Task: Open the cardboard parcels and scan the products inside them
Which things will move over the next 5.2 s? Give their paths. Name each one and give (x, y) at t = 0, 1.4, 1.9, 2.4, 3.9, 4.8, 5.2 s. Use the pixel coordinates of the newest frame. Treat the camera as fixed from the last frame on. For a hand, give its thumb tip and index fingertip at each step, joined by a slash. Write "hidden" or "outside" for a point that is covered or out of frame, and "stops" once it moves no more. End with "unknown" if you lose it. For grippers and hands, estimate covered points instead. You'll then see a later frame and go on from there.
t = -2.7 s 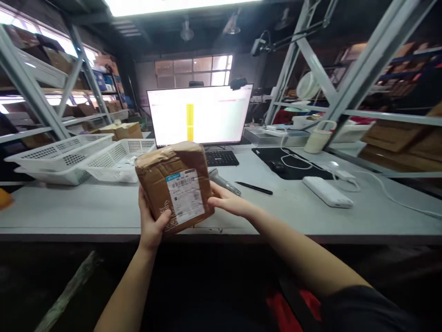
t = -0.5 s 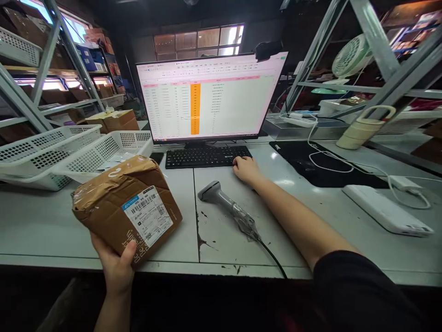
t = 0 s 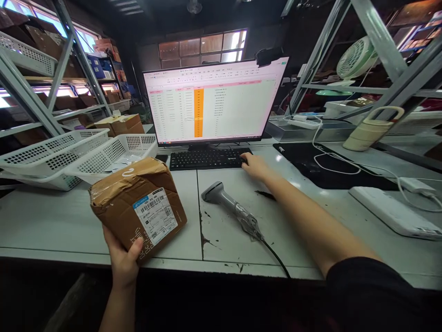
black utility knife: (268, 196) (202, 225) (206, 217) (230, 243) (214, 269) (195, 180) (218, 258)
cardboard parcel with clear tape: (139, 208) (141, 202) (159, 236) (168, 228) (167, 216) (149, 233) (149, 238)
left hand: (142, 235)/(109, 215) (91, 176)/(97, 179) (168, 265)/(162, 223) (169, 253)/(169, 222) (123, 181)/(130, 176) (170, 272)/(156, 249) (156, 266)/(149, 243)
right hand: (243, 165)/(240, 159) (192, 212)/(188, 203) (202, 227)/(193, 208) (200, 254)/(183, 253) (213, 269)/(201, 255) (180, 190)/(178, 179) (194, 268)/(179, 278)

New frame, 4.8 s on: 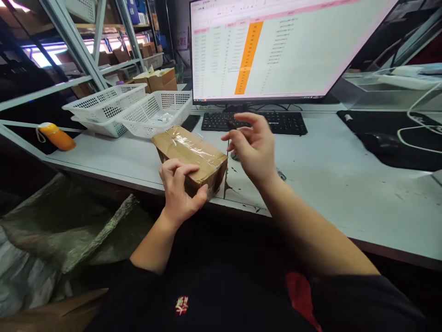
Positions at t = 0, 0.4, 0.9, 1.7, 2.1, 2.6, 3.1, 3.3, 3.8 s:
black utility knife: (235, 126) (246, 187) (237, 185) (237, 187) (233, 184) (251, 172) (229, 190) (235, 189) (226, 209)
cardboard parcel with clear tape: (191, 159) (191, 163) (192, 162) (190, 161) (188, 162) (189, 162) (196, 163) (183, 168) (182, 178)
left hand: (205, 187)/(196, 170) (194, 183)/(190, 166) (194, 181)/(194, 165) (190, 179)/(191, 162) (187, 179)/(189, 163) (189, 180)/(191, 164) (161, 129)/(164, 127) (142, 154)/(142, 144) (144, 151)/(151, 147)
right hand: (220, 132)/(218, 124) (224, 188)/(213, 189) (219, 186)/(206, 187) (214, 187)/(203, 185) (210, 183)/(201, 183) (224, 169)/(216, 168) (229, 175)/(226, 173) (231, 172)/(229, 170) (226, 194)/(223, 196)

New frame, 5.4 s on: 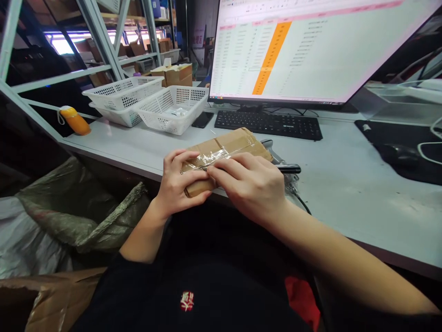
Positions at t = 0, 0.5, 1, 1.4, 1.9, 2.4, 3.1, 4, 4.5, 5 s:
black utility knife: (257, 170) (324, 143) (322, 161) (321, 168) stops
cardboard parcel with clear tape: (227, 159) (223, 162) (218, 158) (208, 160) (208, 155) (217, 152) (213, 151) (201, 156) (153, 149) (90, 140)
light blue product box: hidden hidden hidden hidden (219, 145) (219, 145) (219, 145) (216, 149) (238, 68) (218, 143)
left hand: (209, 189)/(208, 176) (210, 192)/(208, 177) (198, 156)/(200, 156) (210, 144)/(213, 130) (200, 126)/(214, 114) (203, 122)/(206, 126) (161, 182)/(161, 161) (188, 175)/(186, 168) unknown
right hand: (218, 168)/(213, 172) (271, 143)/(260, 153) (294, 149)/(290, 145) (217, 160)/(210, 147) (223, 164)/(215, 156) (226, 159)/(221, 164) (249, 119)/(232, 104) (232, 158)/(211, 137) (321, 68)/(272, 58) (220, 168)/(213, 164)

